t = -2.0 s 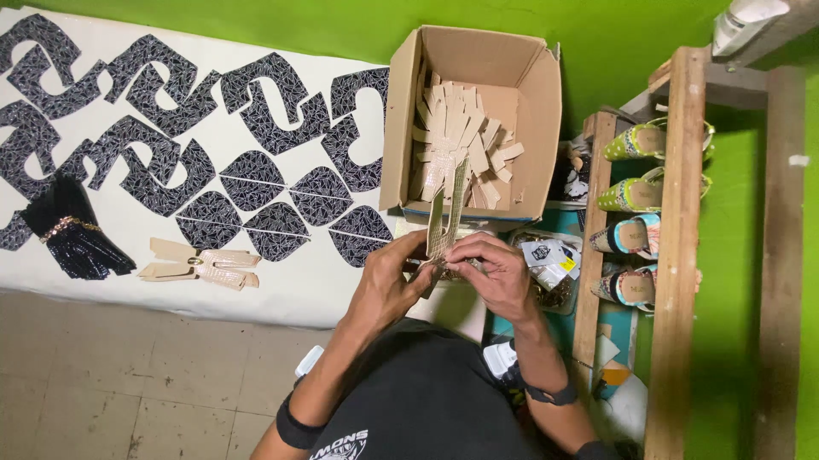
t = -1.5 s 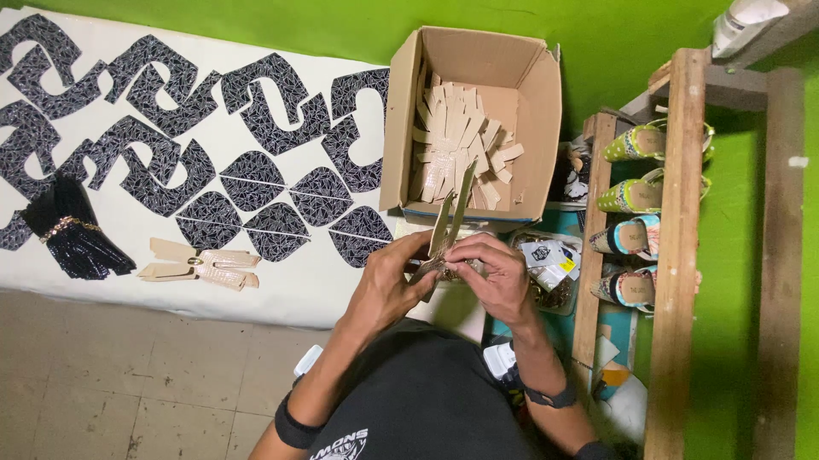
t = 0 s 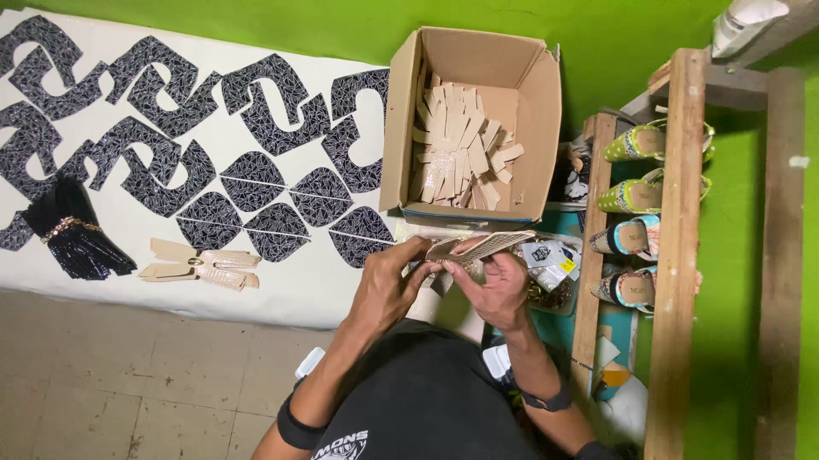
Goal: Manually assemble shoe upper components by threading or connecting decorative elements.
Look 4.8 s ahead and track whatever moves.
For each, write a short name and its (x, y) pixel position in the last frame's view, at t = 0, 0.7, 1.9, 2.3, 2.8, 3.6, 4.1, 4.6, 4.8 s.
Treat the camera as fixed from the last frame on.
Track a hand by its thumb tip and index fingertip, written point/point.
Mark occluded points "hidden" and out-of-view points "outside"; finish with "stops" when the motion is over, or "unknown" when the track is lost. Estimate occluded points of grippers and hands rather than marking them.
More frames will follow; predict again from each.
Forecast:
beige H-shaped shoe upper piece: (454, 253) (444, 249) (444, 246) (443, 242) (440, 265) (448, 254) stops
left hand: (435, 264)/(431, 246) (435, 259)/(421, 222) (436, 260)/(415, 225) (431, 253)/(413, 221) (410, 241)/(412, 225) (425, 264)/(425, 249) stops

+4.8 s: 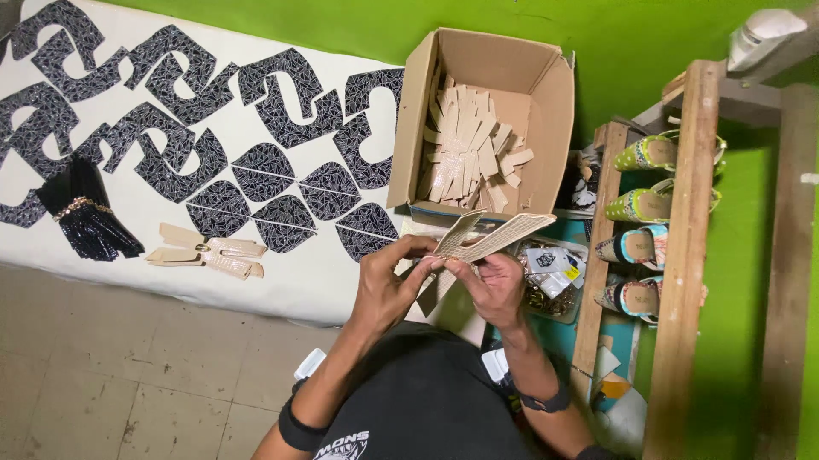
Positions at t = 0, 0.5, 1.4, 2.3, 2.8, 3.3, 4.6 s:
beige H-shaped shoe upper piece: (452, 254) (449, 254) (290, 278) (248, 250) (244, 247) (244, 250) (205, 248)
left hand: (437, 260)/(433, 246) (417, 266)/(409, 244) (235, 276)/(236, 266) (187, 257)/(187, 256) (192, 255)/(183, 253) (192, 253)/(175, 246) (192, 257)/(194, 245)
right hand: (455, 266)/(453, 250) (439, 267)/(439, 251) (276, 291)/(269, 277) (245, 243)/(245, 236) (229, 240)/(232, 227) (224, 266)/(219, 245) (229, 263)/(234, 239)

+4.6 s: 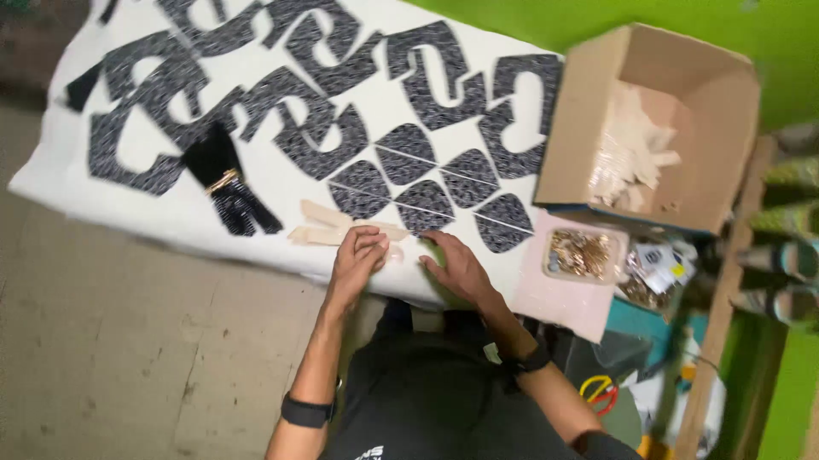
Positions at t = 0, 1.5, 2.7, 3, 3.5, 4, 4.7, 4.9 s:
beige H-shaped shoe upper piece: hidden hidden (652, 188) (653, 202) (684, 215) (631, 237) (606, 238) (609, 237)
left hand: (383, 244)/(375, 230) (614, 231)/(609, 213) (640, 213)/(621, 204) (652, 222)/(629, 203) (675, 235)/(661, 203) (628, 250)/(625, 230) (598, 252)/(599, 233) (603, 251)/(603, 233)
right hand: (424, 256)/(427, 230) (587, 209)/(585, 207) (675, 211)/(678, 201) (668, 221)/(668, 213) (706, 239)/(706, 233) (637, 283)/(632, 272) (575, 266)/(567, 259) (580, 273)/(575, 255)

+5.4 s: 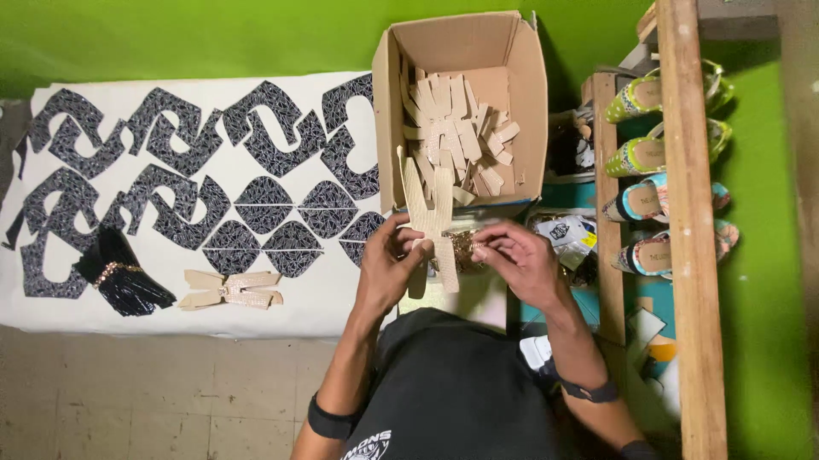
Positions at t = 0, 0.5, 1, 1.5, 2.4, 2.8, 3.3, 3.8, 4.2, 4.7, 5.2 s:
beige H-shaped shoe upper piece: (431, 224) (449, 237) (454, 243) (458, 245) (473, 260) (465, 257) (464, 256) (468, 263) (464, 278) (449, 243) (455, 245)
small gold metal ornament: (475, 248) (453, 258) (456, 262) (457, 262) (464, 269) (461, 271) (460, 272) (463, 274) (453, 264) stops
left hand: (428, 245)/(416, 219) (446, 261)/(437, 232) (450, 267)/(443, 240) (448, 267)/(445, 237) (457, 279)/(462, 252) (457, 278)/(456, 260) (457, 279)/(455, 266) (460, 281)/(457, 264) (441, 263)/(433, 244) (445, 266)/(440, 249) (452, 272)/(451, 257)
right hand: (479, 255)/(473, 244) (469, 265)/(465, 251) (469, 270)/(468, 258) (470, 274)/(466, 261) (472, 275)/(489, 256) (469, 275)/(488, 262) (474, 276)/(487, 251) (475, 277)/(481, 261) (471, 295)/(477, 270) (477, 272)/(467, 262) (459, 275)/(465, 256)

